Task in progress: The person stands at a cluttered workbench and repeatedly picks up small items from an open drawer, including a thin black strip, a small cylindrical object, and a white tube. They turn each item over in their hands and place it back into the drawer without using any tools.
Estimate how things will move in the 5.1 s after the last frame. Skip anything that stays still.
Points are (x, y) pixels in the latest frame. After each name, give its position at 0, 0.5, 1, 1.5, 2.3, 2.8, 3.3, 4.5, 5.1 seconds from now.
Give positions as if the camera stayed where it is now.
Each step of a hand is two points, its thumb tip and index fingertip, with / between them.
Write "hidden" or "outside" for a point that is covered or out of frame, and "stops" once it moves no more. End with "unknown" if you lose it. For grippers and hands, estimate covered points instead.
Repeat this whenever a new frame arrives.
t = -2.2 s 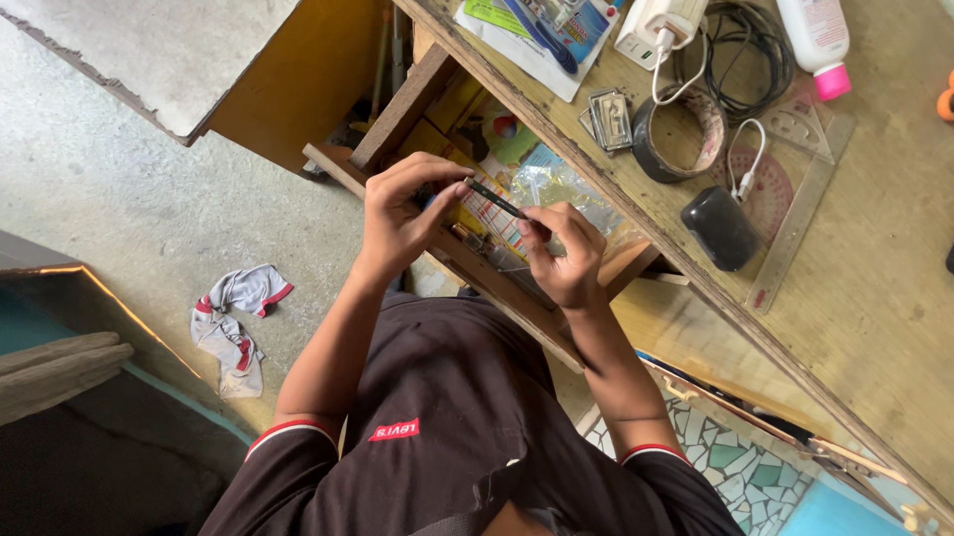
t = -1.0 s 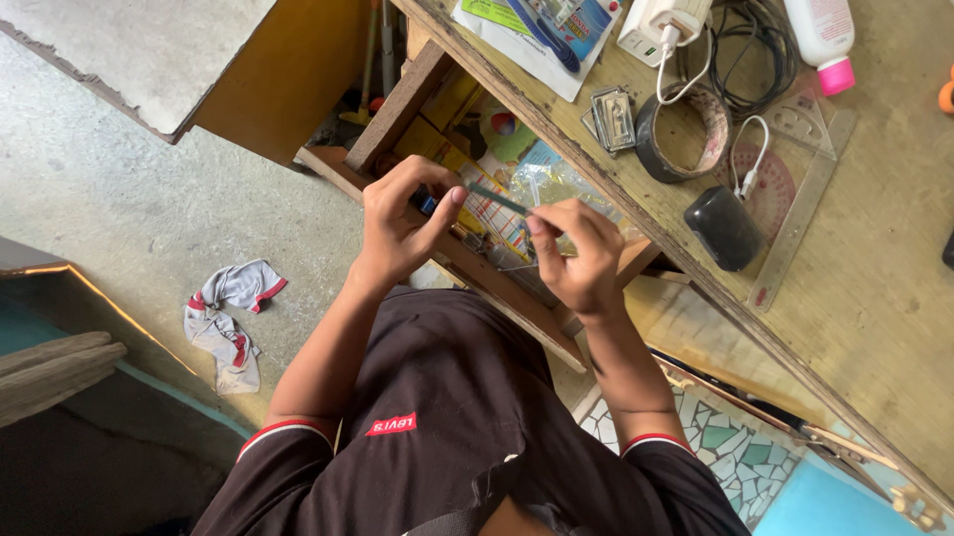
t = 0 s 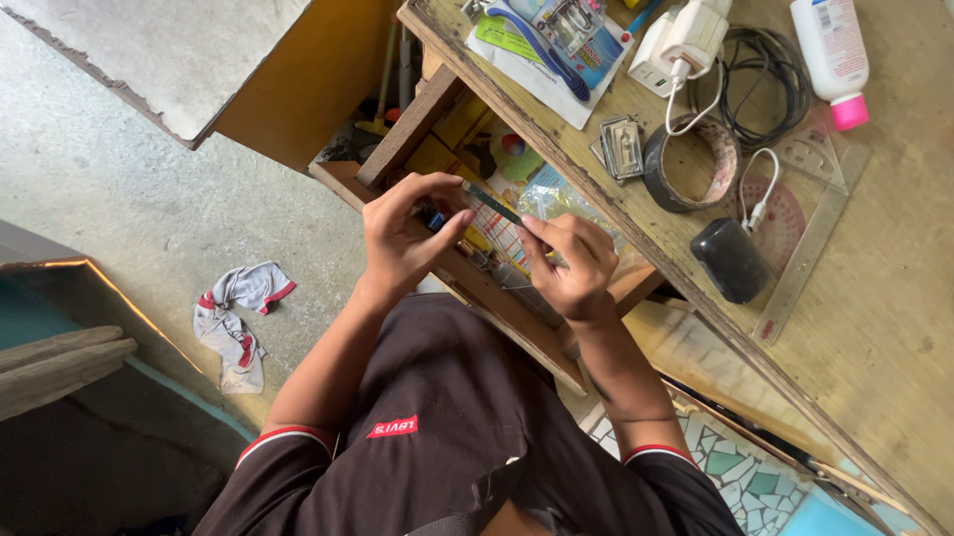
thin black strip: (495, 204) (498, 208) (501, 200) (494, 230) (500, 226) (509, 231) (515, 221) (493, 213) (499, 216)
left hand: (471, 210)/(458, 177) (466, 205)/(460, 179) (503, 249)/(482, 164) (492, 270)/(492, 196) (492, 246)/(503, 191) (487, 229)/(493, 198) (494, 251)/(496, 236) (502, 253)/(501, 165) (499, 249)/(506, 181)
right hand: (520, 223)/(529, 218) (522, 226)/(532, 226) (506, 241)/(524, 232) (482, 278)/(516, 194) (481, 265)/(515, 189) (481, 267)/(530, 199) (488, 255)/(535, 194) (491, 257)/(520, 205) (480, 258)/(513, 188)

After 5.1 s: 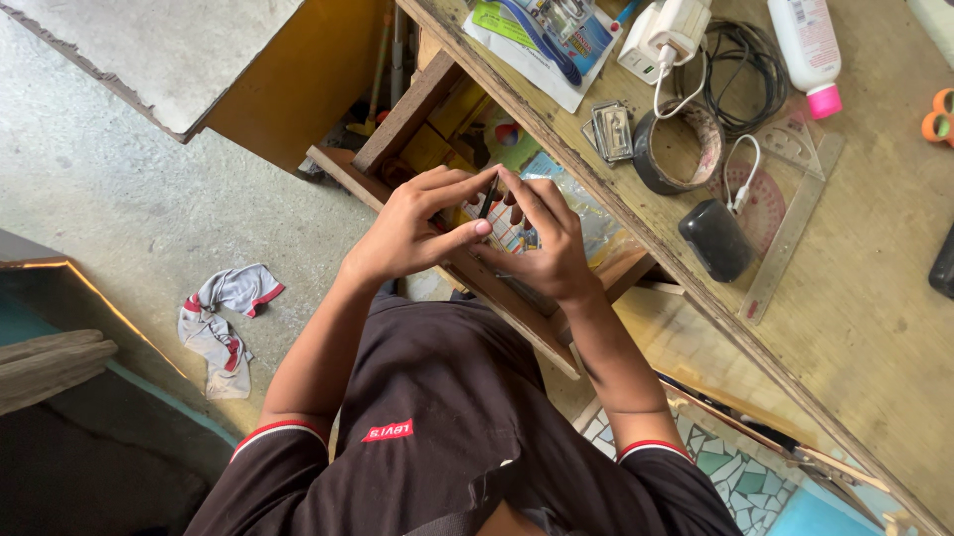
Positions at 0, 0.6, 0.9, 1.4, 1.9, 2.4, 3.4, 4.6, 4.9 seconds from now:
thin black strip: (489, 199) (507, 204) (510, 205) (501, 180) (484, 120) (499, 10) hidden hidden hidden
small glass bottle with gold cap: hidden (463, 239) (463, 239) (463, 239) (463, 239) (463, 239) (463, 239) (460, 176) (468, 178)
left hand: (488, 232)/(495, 165) (478, 202)/(485, 177) (489, 234)/(490, 208) (477, 184)/(469, 165) (453, 118)/(454, 93) (448, 52)/(455, 9) (427, 112)/(429, 82) (434, 161)/(433, 137) (465, 186)/(470, 147)
right hand: (470, 242)/(502, 170) (488, 233)/(532, 171) (486, 227)/(536, 178) (535, 192)/(543, 183) (522, 149)/(528, 143) (534, 41)/(542, 39) (466, 130)/(465, 126) (458, 210)/(462, 153) (463, 208)/(460, 155)

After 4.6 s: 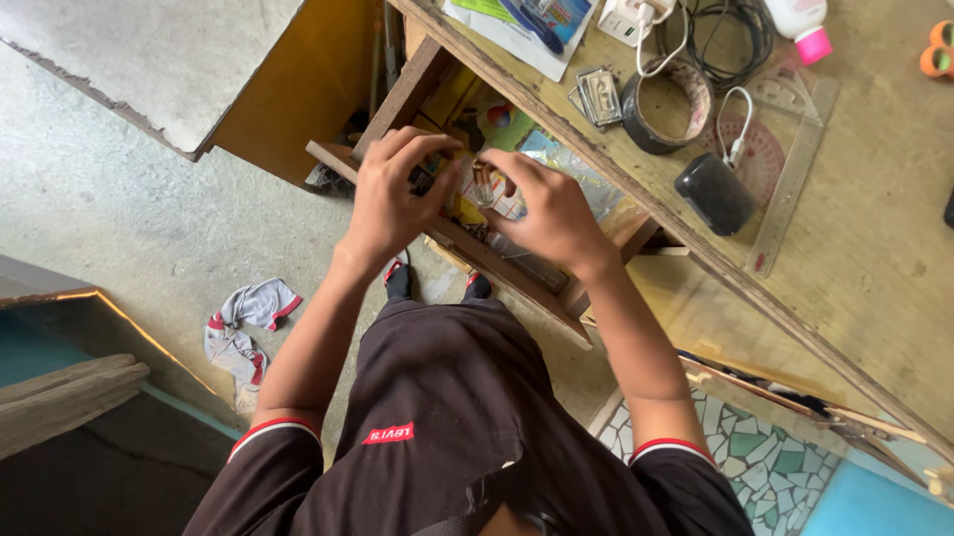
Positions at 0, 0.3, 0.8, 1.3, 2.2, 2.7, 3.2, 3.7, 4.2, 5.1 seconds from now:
small glass bottle with gold cap: (480, 179) (489, 180) (500, 186) (501, 193) (511, 189) (509, 187) (512, 182) (506, 191) (503, 170) (499, 193)
left hand: (457, 166)/(454, 143) (490, 188)/(491, 149) (491, 198)/(491, 169) (496, 203)/(482, 170) (490, 187)/(482, 162) (502, 186)/(497, 157) (481, 173)/(479, 153) (466, 158)/(463, 180) (488, 175)/(486, 147) (499, 203)/(497, 175)
right hand: (483, 212)/(483, 155) (489, 210)/(484, 157) (495, 197)/(495, 172) (497, 196)/(501, 169) (510, 190)/(525, 171) (511, 190)/(525, 166) (511, 186)/(525, 162) (515, 185)/(523, 167) (517, 182)/(531, 155) (517, 182)/(518, 202)

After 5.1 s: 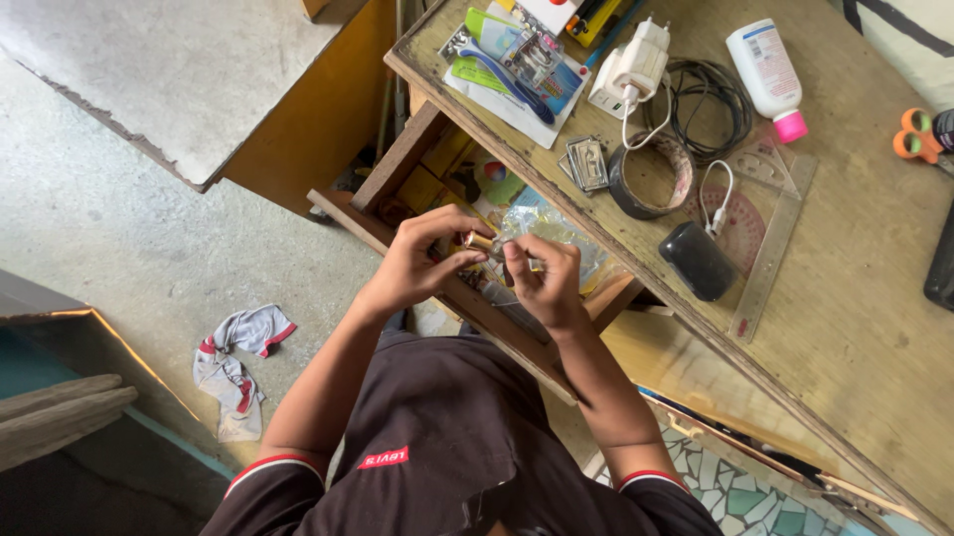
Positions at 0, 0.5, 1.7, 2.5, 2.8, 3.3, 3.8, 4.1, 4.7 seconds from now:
small glass bottle with gold cap: (490, 247) (485, 242) (485, 242) (487, 244) (477, 228) (491, 243) (490, 235) (491, 241) (492, 243)
left hand: (487, 262)/(486, 235) (484, 254)/(484, 231) (482, 258)/(490, 225) (484, 261)/(494, 217) (478, 241)/(481, 216) (489, 257)/(491, 230) (490, 252)/(495, 222) (490, 257)/(496, 229) (487, 254)/(483, 225)
right hand: (505, 242)/(507, 259) (512, 242)/(496, 252) (509, 244)/(501, 243) (516, 241)/(508, 272) (497, 249)/(503, 226) (521, 238)/(519, 268) (503, 246)/(502, 227) (509, 251)/(501, 232) (505, 248)/(497, 235)

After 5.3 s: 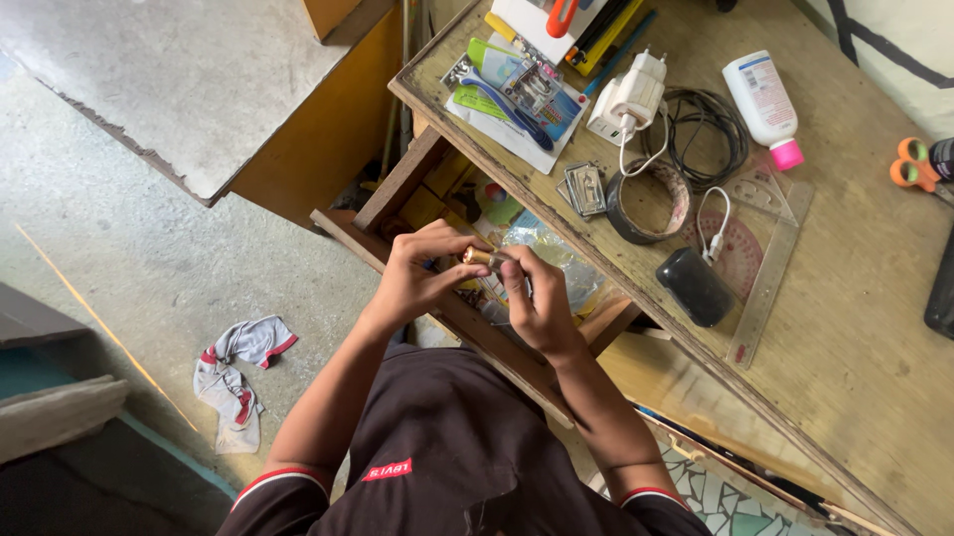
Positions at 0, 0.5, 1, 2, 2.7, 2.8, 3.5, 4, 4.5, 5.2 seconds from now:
small glass bottle with gold cap: (487, 259) (486, 255) (487, 255) (388, 334) (415, 356) (423, 351) (461, 311) stops
left hand: (487, 274)/(481, 242) (486, 272)/(479, 242) (480, 266)/(476, 242) (397, 342)/(390, 323) (415, 369)/(412, 342) (426, 366)/(422, 342) (448, 321)/(452, 296) (445, 317)/(428, 298) (438, 317)/(432, 297) (438, 314)/(446, 285)
right hand: (507, 263)/(495, 266) (508, 255)/(494, 284) (491, 269)/(494, 246) (400, 337)/(384, 340) (433, 340)/(422, 365) (443, 339)/(428, 365) (470, 319)/(482, 308) (463, 317)/(478, 305) (457, 322)/(471, 302) (463, 317)/(480, 299)

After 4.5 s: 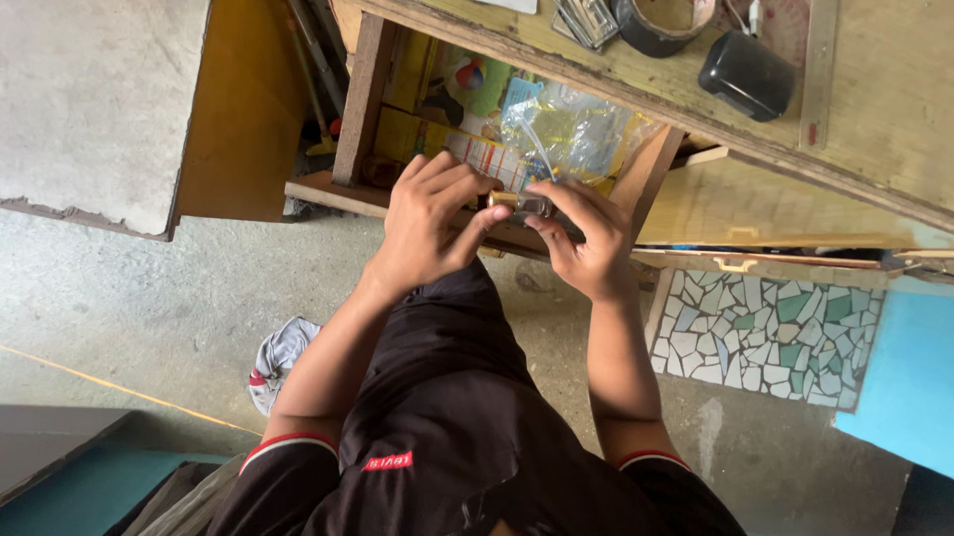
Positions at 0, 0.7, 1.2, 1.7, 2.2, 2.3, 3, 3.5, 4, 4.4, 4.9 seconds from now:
small glass bottle with gold cap: (519, 203) (523, 196) (521, 196) (519, 194) (518, 192) (519, 195) (512, 190) (511, 181) (506, 192) (503, 191) (518, 195)
left hand: (508, 214)/(490, 196) (509, 210)/(506, 174) (501, 202)/(476, 188) (493, 196)/(481, 183) (502, 203)/(486, 178) (496, 211)/(493, 178) (487, 201)/(489, 171) (491, 199)/(486, 162) (492, 215)/(492, 172) (489, 201)/(481, 172) (490, 199)/(485, 167)

